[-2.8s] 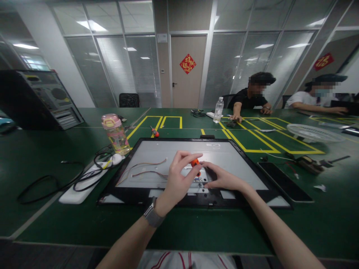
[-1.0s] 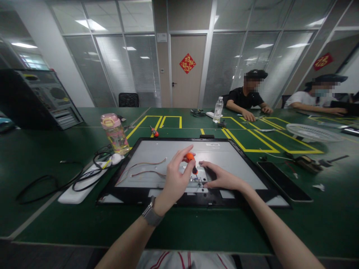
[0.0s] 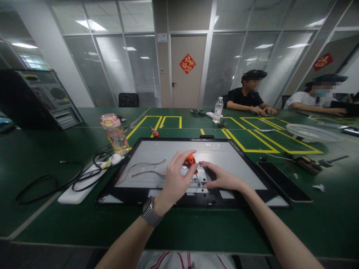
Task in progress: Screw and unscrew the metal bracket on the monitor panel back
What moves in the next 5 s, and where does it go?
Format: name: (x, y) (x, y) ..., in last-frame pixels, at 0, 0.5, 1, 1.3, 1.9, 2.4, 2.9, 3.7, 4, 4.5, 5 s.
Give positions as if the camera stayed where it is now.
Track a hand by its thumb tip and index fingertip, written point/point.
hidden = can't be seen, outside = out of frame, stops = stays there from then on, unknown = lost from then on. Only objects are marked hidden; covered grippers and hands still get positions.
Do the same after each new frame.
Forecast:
orange and black screwdriver: (195, 170) (169, 162) (173, 165) (174, 166) (178, 171) (176, 173) (175, 168) (173, 167) (173, 166) (174, 169) (175, 168)
left hand: (194, 163)/(196, 152) (170, 153)/(163, 144) (173, 157)/(169, 148) (175, 160)/(172, 150) (179, 162)/(181, 159) (176, 162)/(180, 160) (172, 159)/(179, 151) (168, 156)/(174, 148) (168, 155)/(174, 147) (173, 158)/(177, 150) (171, 158)/(177, 150)

